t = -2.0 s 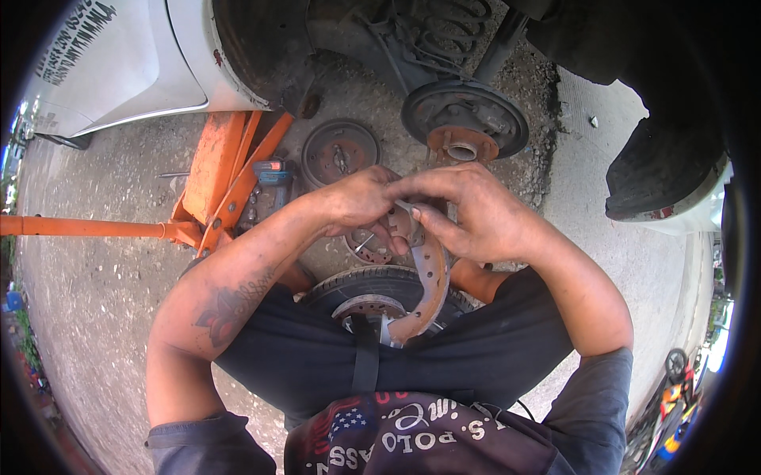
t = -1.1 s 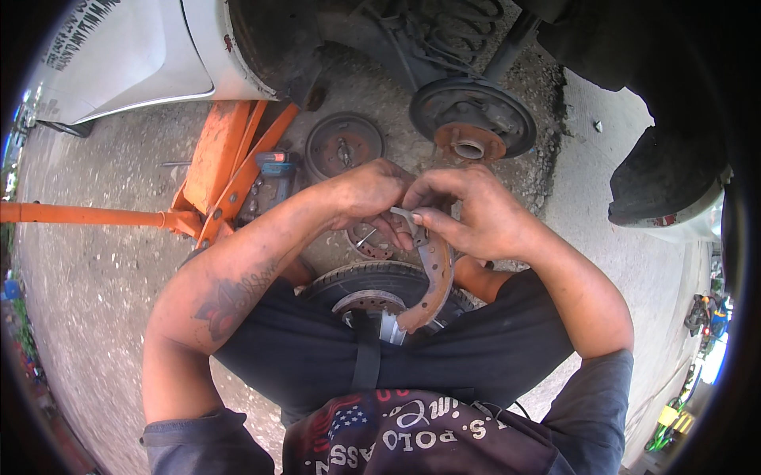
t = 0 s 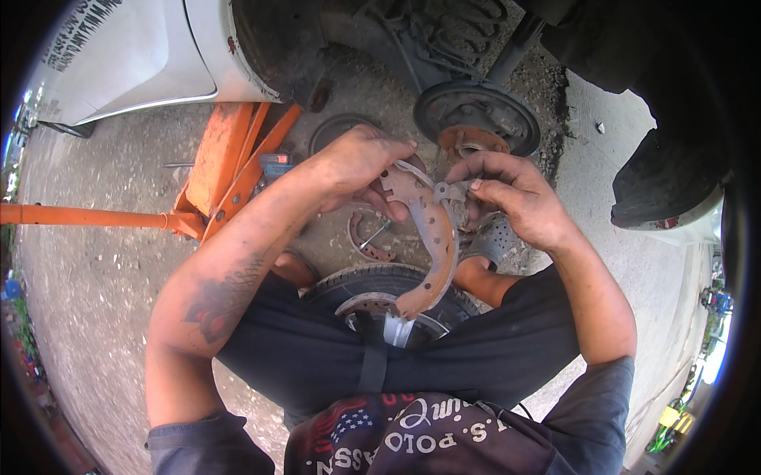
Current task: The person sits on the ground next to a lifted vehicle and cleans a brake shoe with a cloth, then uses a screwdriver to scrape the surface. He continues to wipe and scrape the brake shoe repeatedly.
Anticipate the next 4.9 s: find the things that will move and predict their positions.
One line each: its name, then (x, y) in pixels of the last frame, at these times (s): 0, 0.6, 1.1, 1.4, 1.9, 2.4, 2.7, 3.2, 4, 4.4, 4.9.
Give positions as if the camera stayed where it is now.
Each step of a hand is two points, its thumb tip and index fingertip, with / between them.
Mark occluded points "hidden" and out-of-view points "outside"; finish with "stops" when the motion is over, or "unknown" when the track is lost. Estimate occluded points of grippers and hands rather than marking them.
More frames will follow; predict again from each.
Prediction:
rusty curved brake shoe: (439, 232) (422, 256) (424, 229) (425, 218) (442, 189) (423, 183) (422, 221) (421, 234) (429, 242) (432, 228) (428, 228)
small flat metal adjuster lever: (454, 191) (429, 207) (447, 203) (455, 215) (478, 182) (478, 150) (460, 165) (449, 175) (448, 190) (446, 180) (445, 183)
left hand: (416, 144)/(417, 175) (423, 182)/(418, 205) (417, 147)/(411, 182) (409, 133)/(406, 173) (449, 178)/(433, 185) (439, 200)/(423, 192) (437, 241)/(420, 219) (443, 205)/(418, 225) (444, 212)/(421, 230) (451, 238)/(424, 232) (443, 240)/(420, 227)
right hand: (467, 188)/(451, 179) (436, 213)/(423, 169) (436, 198)/(435, 207) (424, 246)/(435, 214) (442, 188)/(440, 182) (482, 162)/(472, 134) (462, 173)/(448, 137) (457, 178)/(443, 151) (452, 180)/(432, 150) (454, 167)/(442, 144) (461, 171)/(445, 145)

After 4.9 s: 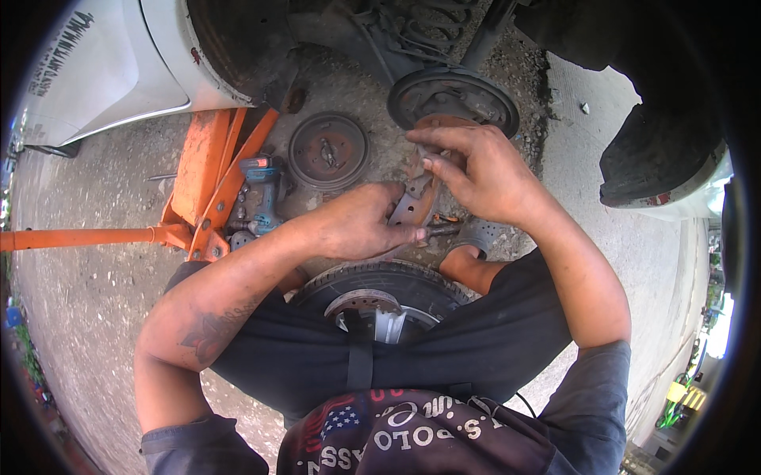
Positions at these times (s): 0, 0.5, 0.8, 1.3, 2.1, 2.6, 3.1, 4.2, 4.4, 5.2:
rusty curved brake shoe: (407, 221) (371, 142) (257, 92) (236, 137) (217, 125) (345, 143) (381, 166) (407, 218) (413, 227) (415, 235)
small flat metal adjuster lever: (420, 173) (453, 145) (435, 202) (389, 203) (414, 159) (442, 107) (422, 179) (405, 130) (397, 143) (396, 150)
small hooked metal spring: hidden hidden hidden hidden (341, 164) (401, 82) (364, 149) (397, 181) (389, 200) hidden
left hand: (422, 232)/(399, 221) (386, 154)/(371, 143) (300, 126)/(265, 83) (224, 173)/(233, 152) (223, 156)/(214, 157) (337, 108)/(354, 116) (376, 142)/(381, 151) (397, 190)/(400, 193) (403, 211)/(402, 192) (411, 226)/(403, 210)
right hand: (435, 161)/(416, 135) (473, 143)/(442, 138) (436, 207)/(434, 212) (384, 212)/(379, 201) (343, 170)/(340, 163) (404, 118)/(407, 110) (384, 195)/(388, 178) (397, 143)/(387, 114) (394, 158)/(380, 127) (387, 159)/(383, 131)

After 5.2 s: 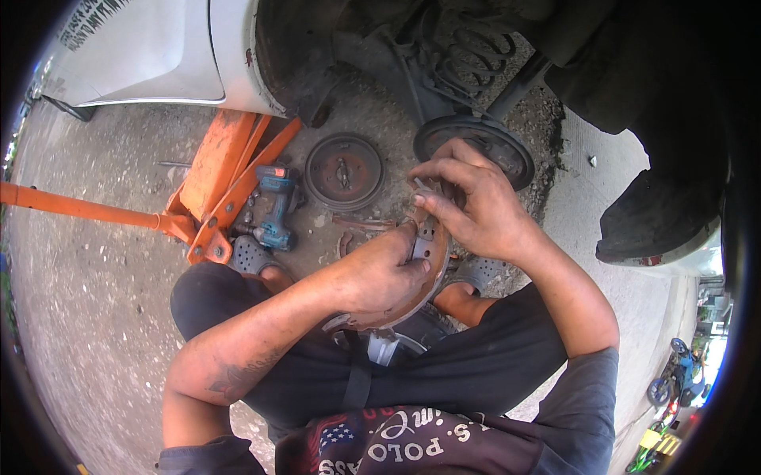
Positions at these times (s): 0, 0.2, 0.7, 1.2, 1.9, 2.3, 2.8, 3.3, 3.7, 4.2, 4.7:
rusty curved brake shoe: (430, 273) (432, 272) (429, 269) (424, 265) (419, 260) (419, 260) (418, 259) (404, 236) (399, 217) (392, 211) (380, 201)
small flat metal adjuster lever: (427, 194) (426, 195) (421, 197) (422, 203) (418, 205) (417, 203) (414, 208) (415, 208) (417, 209) (424, 209) (432, 210)
left hand: (428, 264)/(419, 247) (428, 262)/(415, 245) (433, 249)/(420, 233) (424, 247)/(416, 231) (414, 242)/(407, 225) (416, 240)/(406, 225) (417, 239)/(407, 223) (395, 242)/(388, 215) (382, 242)/(382, 200) (379, 245)/(382, 202) (382, 227)/(382, 168)
right hand: (419, 201)/(417, 173) (419, 200)/(418, 175) (418, 201)/(413, 174) (425, 222)/(408, 174) (422, 217)/(421, 174) (418, 219)/(419, 176) (427, 223)/(412, 173) (425, 220)/(417, 162) (426, 215)/(434, 167) (434, 213)/(445, 172) (438, 213)/(464, 192)

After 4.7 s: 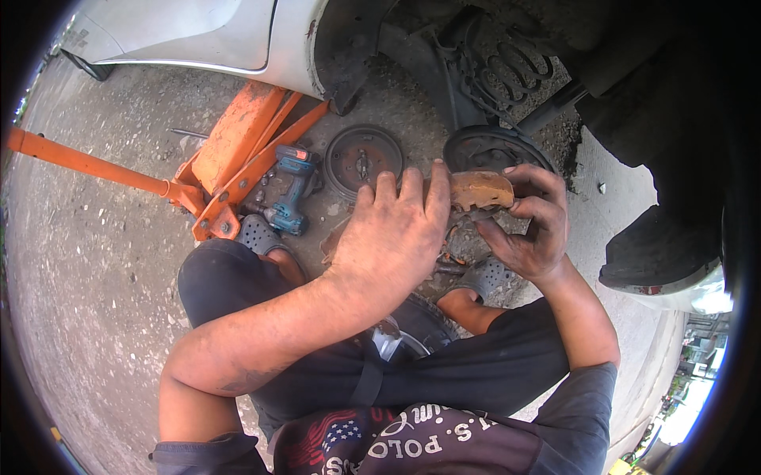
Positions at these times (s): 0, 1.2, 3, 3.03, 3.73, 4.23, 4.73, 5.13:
rusty curved brake shoe: (422, 197) (443, 243) (441, 233) (441, 232) (450, 224) (453, 214) stops
small flat metal adjuster lever: (473, 214) (462, 218) (485, 168) (483, 167) (495, 178) (501, 172) stops
small hooked metal spring: hidden hidden (423, 203) (424, 202) (389, 170) (428, 182) (419, 174) (425, 186)
left hand: (417, 223)/(427, 165) (433, 244)/(423, 222) (435, 214)/(434, 215) (435, 212)/(435, 215) (390, 159)/(392, 164) (431, 197)/(433, 190) (429, 192)/(425, 183) (438, 200)/(418, 201)
right hand: (475, 217)/(510, 202) (467, 227)/(469, 188) (490, 181)/(484, 161) (487, 182)/(481, 160) (467, 194)/(464, 179) (476, 187)/(474, 175) (482, 183)/(478, 169) (478, 187)/(481, 167)

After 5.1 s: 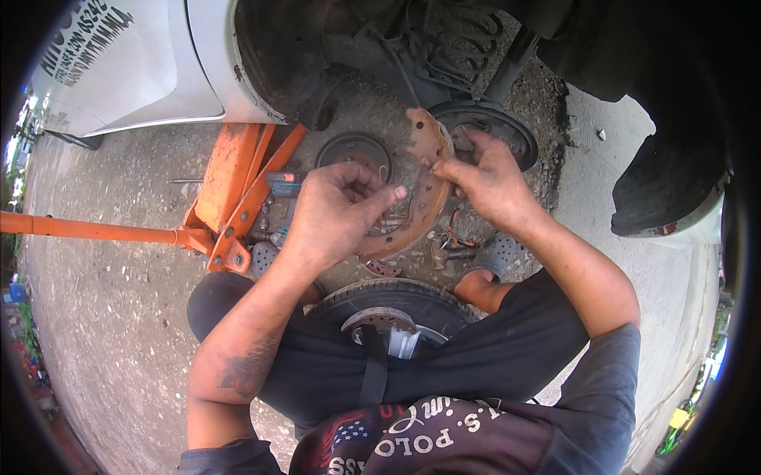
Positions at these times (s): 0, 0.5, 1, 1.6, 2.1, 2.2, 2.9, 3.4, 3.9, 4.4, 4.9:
rusty curved brake shoe: (428, 199) (419, 204) (408, 202) (417, 192) (422, 191) (422, 191) (418, 193) (422, 194) (423, 196) (434, 212) (438, 221)
small flat metal adjuster lever: (461, 141) (448, 150) (445, 151) (454, 144) (459, 141) (460, 139) (458, 142) (459, 142) (451, 146) (433, 173) (437, 193)
small hooked metal spring: (384, 180) (397, 183) (389, 182) (384, 166) (390, 200) (390, 204) (388, 195) (392, 196) hidden hidden hidden
left hand: (399, 191)/(382, 196) (402, 193)/(392, 192) (390, 189)/(386, 190) (387, 176)/(382, 183) (404, 215)/(390, 200) (401, 218)/(389, 202) (400, 210)/(374, 199) (401, 208)/(381, 199) (422, 210)/(401, 206) (427, 222)/(406, 221) (434, 233)/(414, 229)
right hand: (438, 167)/(445, 146) (419, 175)/(431, 157) (414, 173)/(421, 159) (421, 170)/(436, 146) (425, 169)/(451, 140) (426, 167)/(451, 139) (423, 173)/(446, 138) (424, 173)/(442, 137) (423, 176)/(434, 145) (455, 171)/(429, 139) (460, 194)/(432, 180)

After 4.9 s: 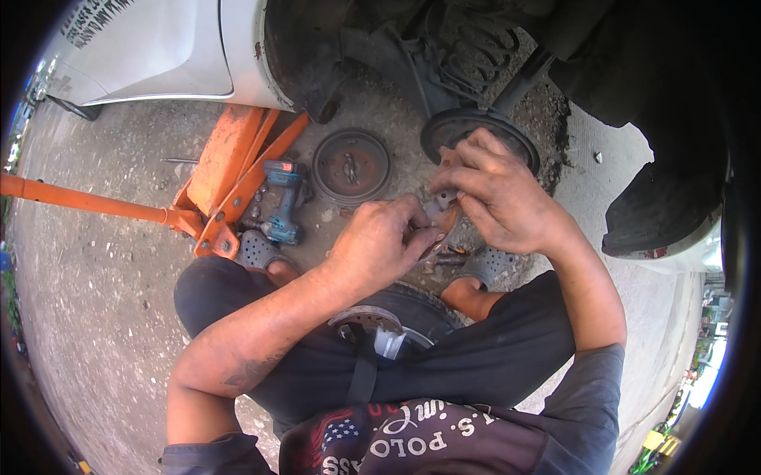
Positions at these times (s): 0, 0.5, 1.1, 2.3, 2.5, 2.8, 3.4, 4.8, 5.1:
rusty curved brake shoe: (441, 223) (442, 229) (443, 230) (449, 236) (448, 236) (448, 236) (445, 233) (443, 236) (444, 242)
small flat metal adjuster lever: (444, 196) (442, 205) (441, 207) (463, 180) (462, 180) (453, 200) (443, 199) (441, 204) (443, 211)
right hand: (466, 199)/(440, 183) (468, 207)/(439, 194) (468, 207)/(439, 197) (486, 188)/(453, 162) (485, 189)/(456, 165) (469, 204)/(455, 186) (456, 196)/(446, 173) (453, 200)/(442, 182) (455, 204)/(445, 189)

